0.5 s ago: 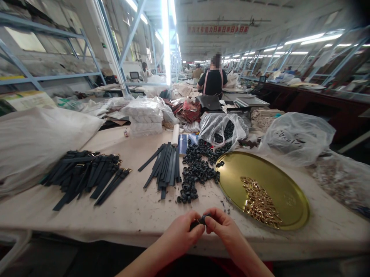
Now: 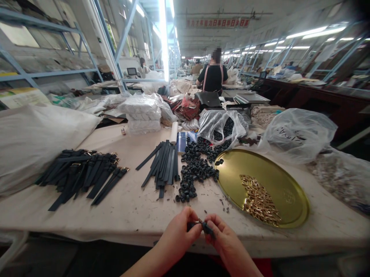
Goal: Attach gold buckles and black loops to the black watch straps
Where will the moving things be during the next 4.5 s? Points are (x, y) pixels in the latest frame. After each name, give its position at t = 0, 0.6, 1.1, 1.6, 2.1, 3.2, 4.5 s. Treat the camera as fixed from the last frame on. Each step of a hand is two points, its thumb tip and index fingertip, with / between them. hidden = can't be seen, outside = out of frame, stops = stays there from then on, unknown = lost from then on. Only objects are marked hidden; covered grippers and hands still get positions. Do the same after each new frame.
black watch strap: (195, 225) (192, 229) (198, 236) (200, 233) (196, 236) (199, 242) (197, 241)
small black loop: (204, 225) (199, 228) (204, 236) (204, 232) (203, 237) (202, 243) (202, 242)
left hand: (200, 226)/(197, 225) (199, 233)/(201, 230) (203, 241)/(206, 234) (203, 238)/(206, 229) (200, 242)/(205, 233) (199, 246)/(199, 259) (200, 245)/(199, 260)
right hand: (209, 222)/(205, 225) (207, 219)/(211, 226) (208, 230)/(209, 231) (207, 229)/(209, 230) (208, 236)/(208, 235) (207, 242)/(208, 246) (208, 245)/(204, 245)

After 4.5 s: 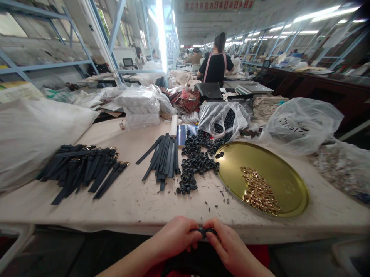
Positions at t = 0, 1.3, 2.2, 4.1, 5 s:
black watch strap: (198, 231) (191, 199) stops
black watch strap: hidden (196, 208) (196, 218) (208, 203) (205, 203)
small black loop: hidden (214, 187) (214, 197) hidden hidden
left hand: (200, 234)/(200, 248) (190, 219)/(194, 214) (202, 214)/(205, 216) (213, 208)/(210, 214) (211, 204)/(212, 213)
right hand: (208, 234)/(204, 234) (206, 184)/(204, 185) (215, 192)/(212, 195) (254, 169)/(251, 171) (227, 203)/(226, 203)

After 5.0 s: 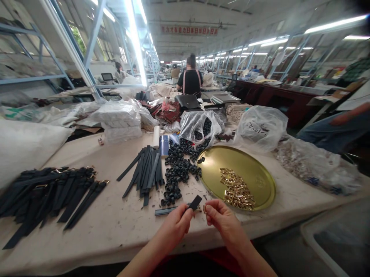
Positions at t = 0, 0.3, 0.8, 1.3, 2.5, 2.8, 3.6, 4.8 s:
black watch strap: (188, 212) (192, 225) (192, 227) (191, 231) (195, 233) (195, 235) (181, 205) (186, 220)
gold buckle: (205, 209) (197, 219) (195, 227) (196, 233) (192, 232) (196, 234) hidden hidden
small black loop: hidden hidden hidden hidden hidden hidden (202, 171) (192, 217)
left hand: (193, 212)/(195, 221) (196, 226)/(198, 235) (194, 229)/(195, 237) (194, 232)/(194, 240) (195, 235)/(194, 244) (198, 241)/(192, 246) (186, 203)/(186, 209) (188, 223)/(191, 211)
right hand: (206, 208)/(207, 208) (200, 217)/(199, 215) (199, 220)/(197, 226) (196, 228)/(194, 230) (197, 236)/(201, 238) (196, 235)/(202, 236) (200, 172)/(202, 177) (195, 218)/(197, 220)

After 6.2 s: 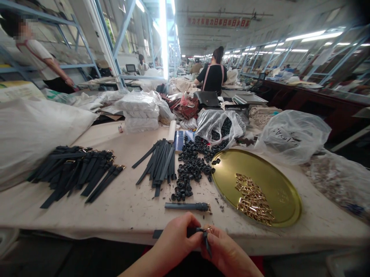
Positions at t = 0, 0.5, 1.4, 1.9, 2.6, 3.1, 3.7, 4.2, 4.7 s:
black watch strap: (192, 232) (195, 232) (199, 241) (203, 245) (193, 203) (184, 209) stops
black watch strap: hidden hidden hidden hidden hidden hidden (160, 160) (196, 202) (198, 223)
gold buckle: (208, 229) (213, 224) hidden hidden hidden hidden (208, 201) stops
small black loop: (201, 231) (202, 231) (203, 241) (206, 245) (196, 203) stops
small black loop: hidden hidden hidden hidden hidden hidden (208, 176) (215, 194) (218, 208)
left hand: (201, 234)/(200, 231) (202, 236)/(201, 232) (200, 250)/(200, 261) (202, 252)/(205, 265) (194, 206)/(193, 201) (171, 171)/(170, 167) (160, 170)/(163, 161) (191, 203)/(187, 212) (195, 227)/(192, 232)
right hand: (207, 234)/(205, 235) (205, 226)/(207, 224) (206, 243)/(207, 247) (208, 249)/(200, 241) (201, 195)/(201, 197) (198, 207)/(199, 197) (211, 179)/(209, 179) (216, 191)/(212, 190) (220, 207)/(218, 202)

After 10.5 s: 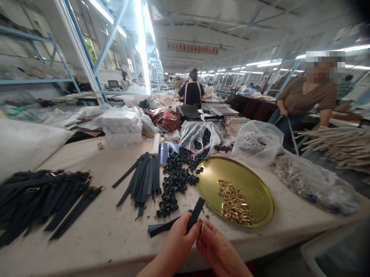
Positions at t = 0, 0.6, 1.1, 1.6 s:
black watch strap: (192, 221) (198, 230) (197, 233) (192, 234)
gold buckle: (201, 227) (207, 222) (196, 235) (193, 231)
right hand: (202, 226)/(201, 224) (211, 220)/(206, 216) (199, 231)/(197, 228) (199, 234)/(199, 237)

